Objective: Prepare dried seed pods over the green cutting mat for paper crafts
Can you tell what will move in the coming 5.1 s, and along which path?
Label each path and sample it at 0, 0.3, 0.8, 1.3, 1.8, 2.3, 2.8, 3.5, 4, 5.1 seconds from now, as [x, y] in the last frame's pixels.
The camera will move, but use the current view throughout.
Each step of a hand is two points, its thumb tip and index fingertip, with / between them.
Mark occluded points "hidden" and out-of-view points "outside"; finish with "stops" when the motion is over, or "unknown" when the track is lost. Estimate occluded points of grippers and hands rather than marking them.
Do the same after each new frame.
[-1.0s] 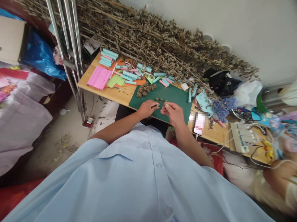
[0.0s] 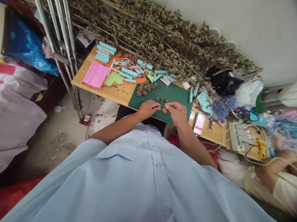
right hand: [164, 105]/[166, 104] [164, 106]/[166, 106] [163, 109]/[160, 109] [161, 110]/[157, 109] [162, 109]/[158, 110] [162, 108]/[159, 110] [163, 108]/[162, 107] [161, 108]/[159, 109] stops

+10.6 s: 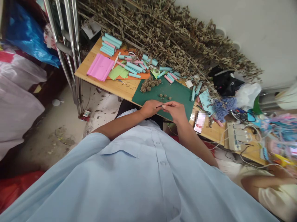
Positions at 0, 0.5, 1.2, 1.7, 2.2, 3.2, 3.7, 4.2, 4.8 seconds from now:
right hand: [161, 105]/[164, 105] [164, 107]/[162, 106] [163, 106]/[160, 106] [165, 105]/[164, 103] [164, 104]/[161, 98] [165, 106]/[162, 105] [165, 104]/[163, 104] [164, 104]/[161, 104] [164, 107]/[160, 104]

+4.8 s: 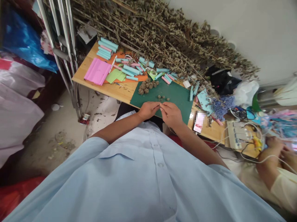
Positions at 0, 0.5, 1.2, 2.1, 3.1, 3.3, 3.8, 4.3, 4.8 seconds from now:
right hand: [162, 109]/[158, 105] [162, 106]/[164, 100] [162, 108]/[158, 107] [160, 107]/[160, 104] [160, 104]/[161, 103] [162, 104]/[162, 104] [163, 105]/[160, 107] [163, 104]/[161, 105] [163, 107]/[160, 104]

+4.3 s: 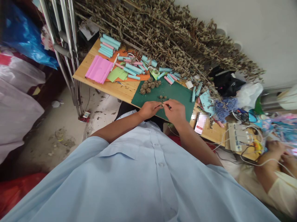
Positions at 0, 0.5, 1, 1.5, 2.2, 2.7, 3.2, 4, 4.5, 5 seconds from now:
left hand: [162, 107]/[162, 108] [162, 107]/[164, 106] [162, 107]/[163, 107] [161, 107]/[163, 106] [159, 106]/[162, 108] [162, 107]/[162, 106] [161, 107]/[162, 106] [160, 107]/[162, 105] stops
right hand: [165, 105]/[162, 105] [165, 107]/[162, 104] [165, 105]/[162, 101] [165, 109]/[160, 105] [163, 110]/[159, 108] [166, 105]/[165, 103] [162, 106]/[164, 102] [167, 104]/[165, 103] [162, 104]/[160, 103] [164, 103]/[163, 98]

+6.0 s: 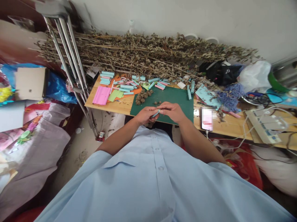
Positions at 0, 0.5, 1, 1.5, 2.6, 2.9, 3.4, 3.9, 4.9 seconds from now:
light blue paper tube: [155, 114] [157, 114] [157, 113] [157, 111] [155, 113] [155, 114] [153, 109] [150, 108] [151, 107]
left hand: [161, 110]/[157, 115] [161, 114]/[161, 118] [160, 115]/[160, 114] [153, 107]/[155, 103] [156, 107]/[153, 108] [156, 108]/[153, 108] [154, 103]/[150, 104] [150, 101]/[146, 103] [152, 109]/[151, 105]
right hand: [159, 112]/[157, 109] [158, 113]/[159, 113] [158, 113]/[159, 113] [160, 117]/[159, 114] [154, 120]/[153, 115] [156, 118]/[153, 116] [159, 111]/[159, 108] [161, 110]/[157, 109] [161, 115]/[163, 112]

